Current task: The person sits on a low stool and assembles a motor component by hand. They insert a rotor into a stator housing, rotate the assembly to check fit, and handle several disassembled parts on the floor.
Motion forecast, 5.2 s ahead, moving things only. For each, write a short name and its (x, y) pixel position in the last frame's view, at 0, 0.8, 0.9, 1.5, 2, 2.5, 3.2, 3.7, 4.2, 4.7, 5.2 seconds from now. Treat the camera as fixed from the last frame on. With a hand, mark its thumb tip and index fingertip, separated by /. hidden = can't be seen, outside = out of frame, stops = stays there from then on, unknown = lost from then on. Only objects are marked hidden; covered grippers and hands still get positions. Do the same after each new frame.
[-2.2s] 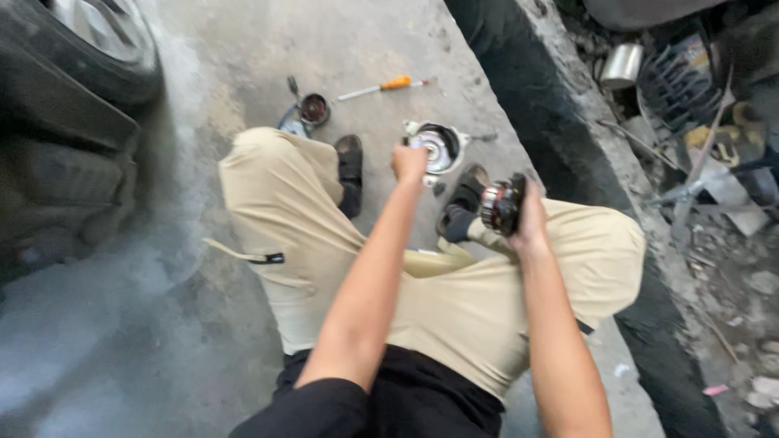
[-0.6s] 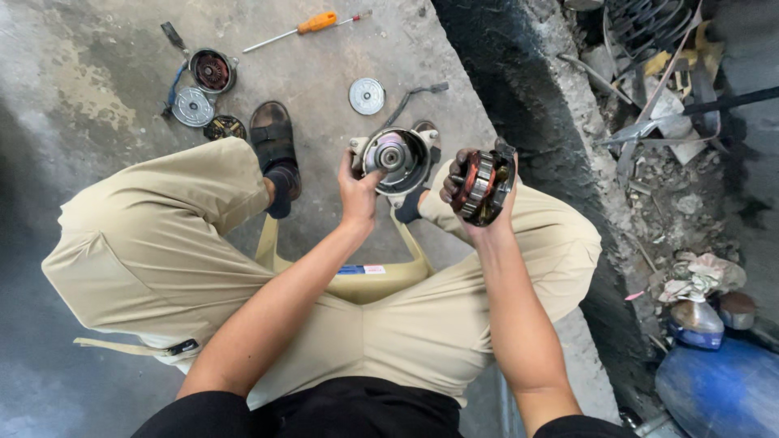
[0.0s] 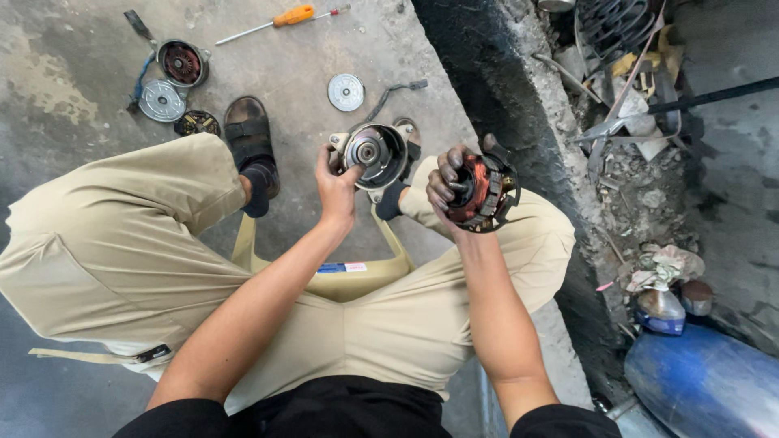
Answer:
empty silver motor housing with mounting ears: (374, 155) (373, 153) (374, 153) (368, 160) (370, 162) (371, 162) (371, 160) (371, 156) (365, 158) (359, 158) (356, 158)
copper-wound rotor with black brush plate: (482, 191) (478, 186) (477, 187) (476, 189) (474, 191) (472, 188) (472, 187) (471, 186) (465, 188) (468, 190) (444, 170)
left hand: (360, 165)/(342, 138) (359, 165)/(328, 135) (361, 163)/(329, 134) (364, 163)/(341, 135) (367, 164)/(347, 138) (366, 165)/(345, 138) (365, 162)/(341, 138) (359, 162)/(336, 135) (352, 163)/(330, 132) (348, 164)/(323, 136) (346, 163)/(323, 137)
right hand: (490, 141)/(459, 165) (494, 139)/(457, 157) (493, 140)/(457, 156) (494, 143)/(457, 159) (490, 143)/(453, 160) (489, 142)/(453, 160) (490, 141)/(453, 158) (481, 145)/(451, 157) (486, 143)/(448, 160) (487, 143)/(448, 161) (481, 141)/(437, 147)

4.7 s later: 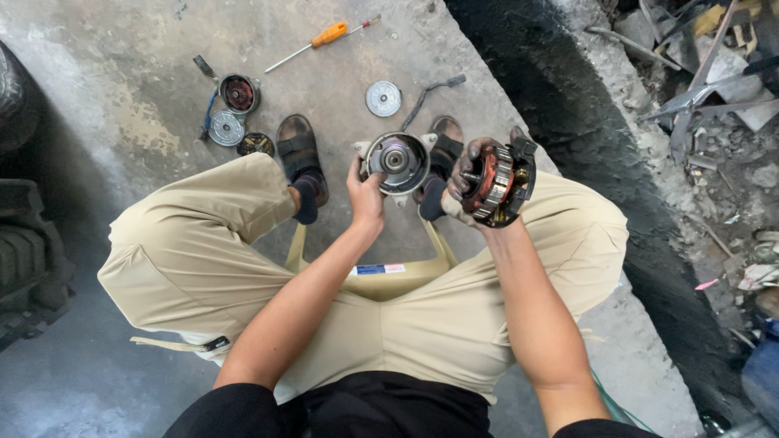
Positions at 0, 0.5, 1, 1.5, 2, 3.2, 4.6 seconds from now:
empty silver motor housing with mounting ears: (396, 162) (393, 162) (385, 161) (372, 157) (369, 161) (351, 111) (348, 113)
copper-wound rotor with black brush plate: (502, 184) (476, 165) (452, 157) (424, 156) (454, 137) (416, 107) (406, 92)
left hand: (384, 169)/(360, 145) (382, 168)/(360, 146) (377, 166)/(364, 144) (374, 164)/(359, 139) (359, 156)/(348, 142) (337, 99)/(320, 93) (374, 78)/(379, 59)
right hand: (520, 133)/(477, 155) (514, 131)/(467, 142) (491, 149)/(456, 128) (431, 166)/(431, 125) (455, 138)/(464, 124) (404, 86)/(408, 84) (389, 76)/(398, 67)

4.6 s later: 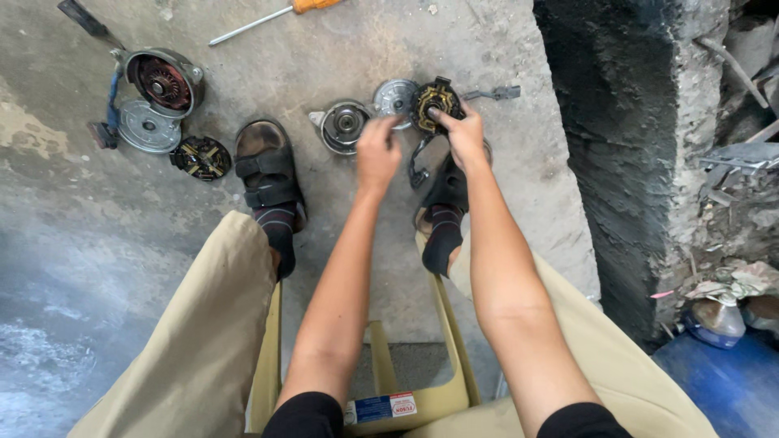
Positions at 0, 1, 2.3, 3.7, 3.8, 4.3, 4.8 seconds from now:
copper-wound rotor with black brush plate: (436, 106) (432, 94) (433, 68) stops
grey motor housing with dark copper armature inside: (163, 82) (163, 82) (163, 82) outside outside (420, 415) (417, 405)
left hand: (400, 113)/(413, 83) (456, 73)/(423, 35) (323, 21)/outside outside outside (384, 405)/(441, 382) (402, 411)/(462, 380)
right hand: (419, 94)/(433, 71) (454, 82)/(487, 41) (494, 83)/(514, 64) outside outside outside outside/(461, 419)

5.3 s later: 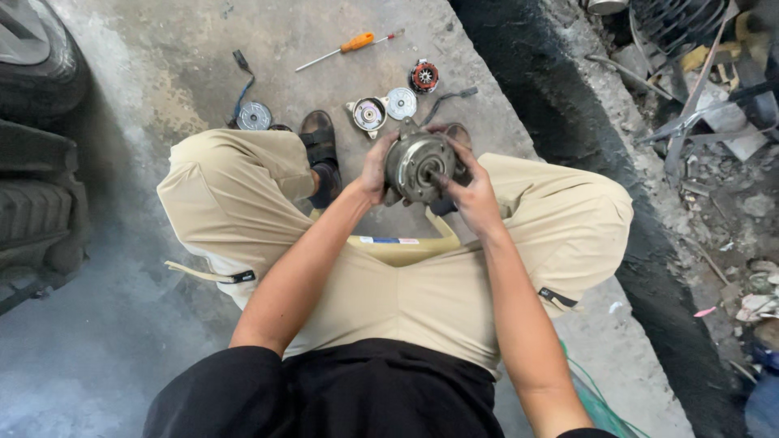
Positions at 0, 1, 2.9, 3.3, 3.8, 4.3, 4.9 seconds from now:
grey motor housing with dark copper armature inside: (420, 165) (424, 165) (465, 139) (450, 180) (448, 185) (453, 186) (448, 174)
left hand: (395, 131)/(436, 130) (411, 141)/(418, 116) unknown
right hand: (435, 180)/(443, 141) (438, 176)/(438, 139) (497, 170)/(471, 142) (498, 153)/(443, 136) (492, 162)/(444, 153) (496, 168)/(452, 150) (498, 170)/(453, 158)

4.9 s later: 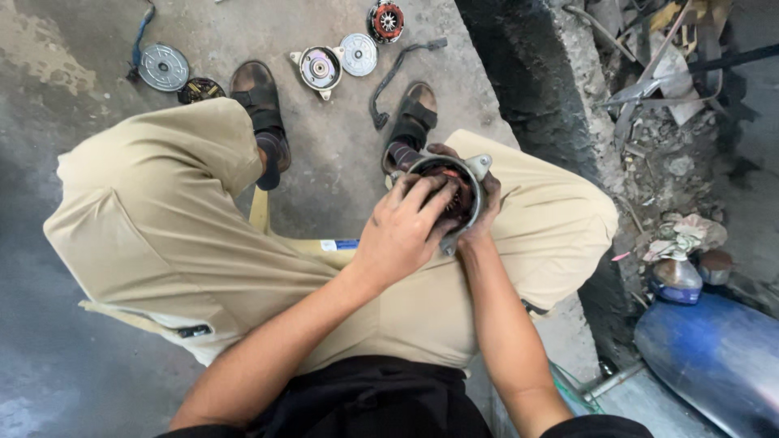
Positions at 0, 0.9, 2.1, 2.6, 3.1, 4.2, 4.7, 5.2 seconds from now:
grey motor housing with dark copper armature inside: (443, 196) (449, 194) (441, 202) (431, 190) (426, 177) stops
left hand: (450, 225)/(451, 188) (454, 216)/(454, 176) (443, 213)/(441, 150) (436, 193)/(433, 150) (408, 172)/(407, 141) (400, 150)/(399, 144) (403, 152)/(406, 156) (409, 161)/(409, 157)
right hand: (496, 176)/(436, 150) (500, 177)/(441, 150) (485, 178)/(439, 158) (475, 151)/(423, 155) (474, 160)/(436, 156) (465, 161)/(440, 156) stops

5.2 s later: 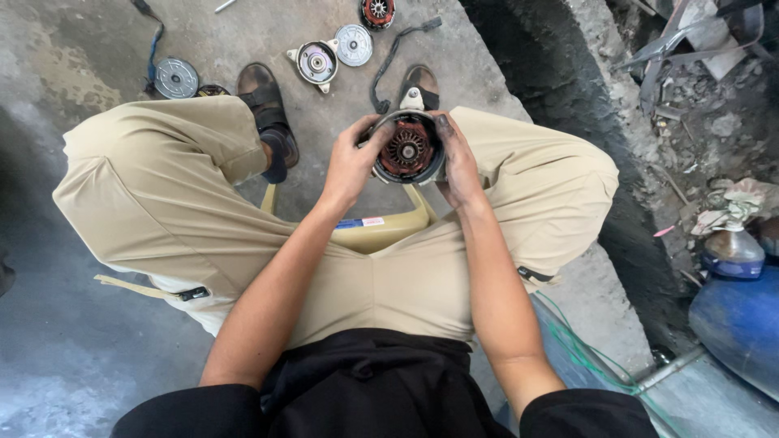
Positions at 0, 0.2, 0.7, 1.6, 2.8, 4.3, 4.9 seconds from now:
grey motor housing with dark copper armature inside: (407, 147) (408, 143) (406, 138) (400, 139) (405, 143) (391, 131) (392, 131)
left hand: (388, 127)/(392, 125) (387, 131)/(389, 119) (380, 123)/(383, 113) (371, 127)/(379, 113) (385, 139)/(385, 119) (368, 142)/(365, 110) (376, 152)/(370, 114)
right hand: (444, 119)/(423, 120) (443, 119)/(422, 117) (409, 151)/(419, 106) (421, 140)/(419, 103) (419, 138)/(418, 107) (415, 145)/(430, 107) (390, 157)/(412, 136)

